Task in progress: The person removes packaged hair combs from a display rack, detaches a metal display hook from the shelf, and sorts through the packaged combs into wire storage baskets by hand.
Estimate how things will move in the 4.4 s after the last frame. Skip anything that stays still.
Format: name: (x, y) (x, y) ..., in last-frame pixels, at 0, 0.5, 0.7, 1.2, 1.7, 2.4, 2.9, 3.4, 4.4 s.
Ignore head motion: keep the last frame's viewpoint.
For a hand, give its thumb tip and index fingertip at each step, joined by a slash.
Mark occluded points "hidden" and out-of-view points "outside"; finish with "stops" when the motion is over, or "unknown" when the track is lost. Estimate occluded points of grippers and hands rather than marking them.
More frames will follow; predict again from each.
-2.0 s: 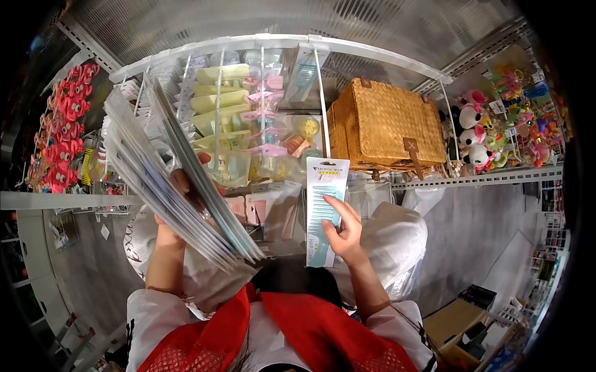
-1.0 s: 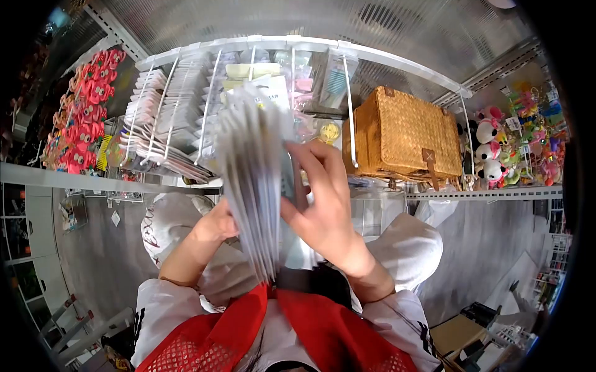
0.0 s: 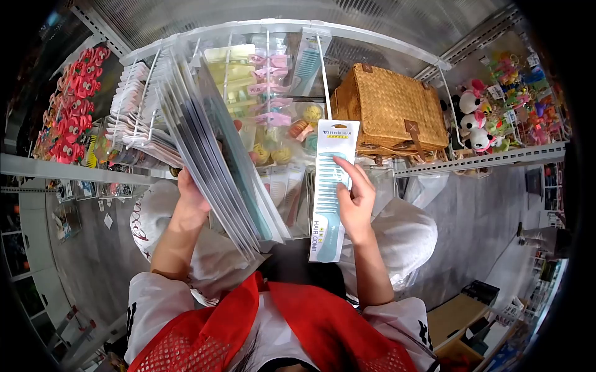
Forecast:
stack of packaged combs: (220, 158) (212, 139) (214, 136) (229, 155) (262, 169) (242, 160) (224, 153) (218, 145) (225, 164)
packaged teal comb: (332, 191) (310, 106) (312, 84) (305, 65) (305, 65) (305, 65) (305, 65) hidden hidden
packaged teal comb: hidden hidden hidden (267, 186) (299, 197) (351, 166) (326, 188) (312, 93) hidden
packaged teal comb: hidden hidden hidden hidden hidden hidden hidden (246, 139) (331, 184)
left hand: (180, 171)/(224, 119) (174, 166)/(212, 153) (174, 163)/(213, 149) (192, 177)/(243, 158) (236, 186)/(269, 165) (219, 164)/(259, 133) (182, 151)/(227, 129) (185, 147)/(231, 142) (186, 144)/(227, 121)
right hand: (340, 188)/(336, 162) (322, 97)/(321, 75) (326, 77)/(324, 63) (258, 164)/(271, 115) (298, 167)/(309, 130) (361, 151)/(408, 126) (326, 186)/(337, 151) (315, 83)/(324, 58) (336, 170)/(341, 136)

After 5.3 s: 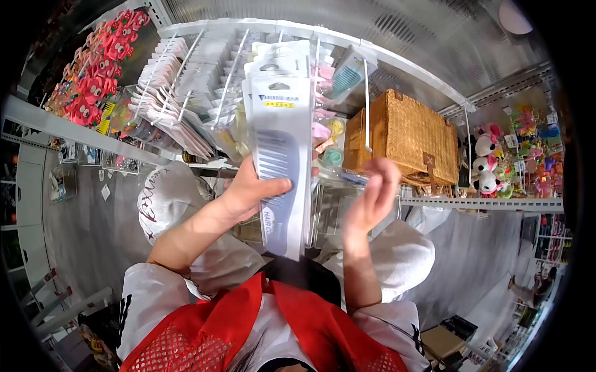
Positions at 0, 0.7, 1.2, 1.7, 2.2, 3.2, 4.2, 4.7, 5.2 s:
stack of packaged combs: (281, 153) (248, 164) (250, 162) (239, 165) (251, 164) (278, 159) (279, 156) (303, 152) (271, 130)
packaged blue comb: hidden (379, 206) (342, 203) (349, 217) (351, 186) (358, 76) (358, 76) hidden hidden
pair of packaged blue combs: hidden hidden hidden hidden hidden (347, 195) (354, 140) (387, 68) (387, 68)
left hand: (292, 183)/(304, 144) (255, 183)/(274, 143) (233, 142)/(269, 129) (213, 140)/(256, 123) (237, 157)/(269, 128) (298, 184)/(304, 162) (290, 177)/(298, 157) (316, 196)/(313, 171) (293, 161)/(298, 143)
right hand: (372, 177)/(375, 157) (374, 196)/(409, 171) (343, 193)/(366, 164) (353, 203)/(367, 180) (355, 164)/(368, 144) (361, 177)/(400, 153) (361, 117)/(378, 96) (346, 183)/(362, 156) (367, 161)/(370, 140)

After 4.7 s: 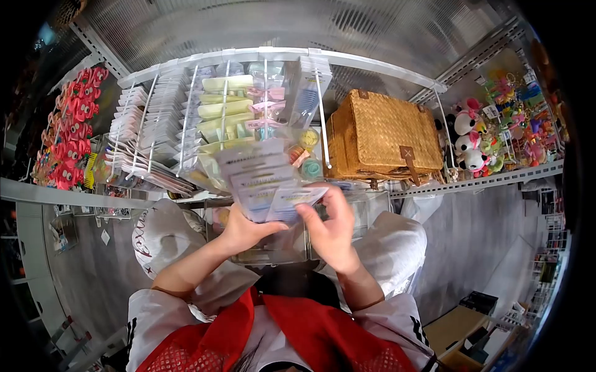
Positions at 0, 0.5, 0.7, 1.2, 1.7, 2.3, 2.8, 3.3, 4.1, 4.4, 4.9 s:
stack of packaged combs: (263, 181) (222, 172) (237, 179) (263, 177) (238, 181) (254, 194) (279, 206) (236, 174) (271, 239) (272, 212) (278, 188)
packaged blue comb: (298, 201) (311, 200) (306, 151) (307, 94) (307, 94) (307, 94) hidden hidden hidden hidden hidden
packaged blue comb: hidden hidden hidden (281, 207) (309, 218) (314, 178) (306, 98) (306, 98) hidden hidden hidden
packaged blue comb: hidden hidden hidden hidden hidden hidden hidden (327, 198) (311, 94) hidden hidden
packaged blue comb: hidden hidden hidden hidden hidden hidden hidden hidden (313, 167) (312, 106) (312, 106)
packaged blue comb: hidden hidden hidden hidden hidden hidden hidden hidden (286, 250) (295, 229) (339, 228)
left hand: (282, 221)/(275, 198) (245, 198)/(252, 177) (259, 211)/(259, 188) (280, 218)/(275, 192) (257, 206)/(255, 191) (270, 221)/(275, 214) (295, 230)/(292, 215) (261, 196)/(271, 181) (281, 258)/(279, 238) (285, 240)/(282, 223) (282, 196)/(295, 191)
right hand: (307, 205)/(318, 176) (331, 175)/(329, 154) (322, 120)/(322, 102) (309, 188)/(306, 171) (333, 179)/(336, 175) (331, 137)/(333, 136) (339, 167)/(340, 153) (335, 177)/(338, 169) (332, 119)/(329, 121) (340, 80)/(339, 73) (348, 168)/(347, 172)

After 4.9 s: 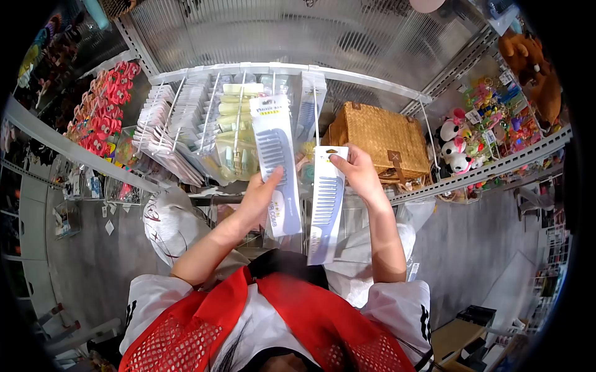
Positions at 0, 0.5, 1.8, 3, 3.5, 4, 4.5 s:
stack of packaged combs: (277, 166) (269, 185) (310, 146) hidden hidden hidden hidden
packaged blue comb: (326, 203) (308, 191) (315, 95) hidden hidden hidden hidden
packaged beige combs: hidden hidden hidden (274, 213) (264, 216) (228, 228) (229, 221)
left hand: (280, 171)/(291, 170) (269, 193)/(257, 157) (310, 160)/(300, 135) (228, 233)/(233, 224) (242, 229)/(242, 212) (232, 224)/(238, 222) (235, 224)/(238, 223)
right hand: (333, 153)/(333, 158) (326, 152)/(324, 162) (325, 114)/(325, 117) (274, 221)/(290, 219) (265, 222)/(261, 218) (275, 201)/(277, 192) (284, 215)/(282, 213)

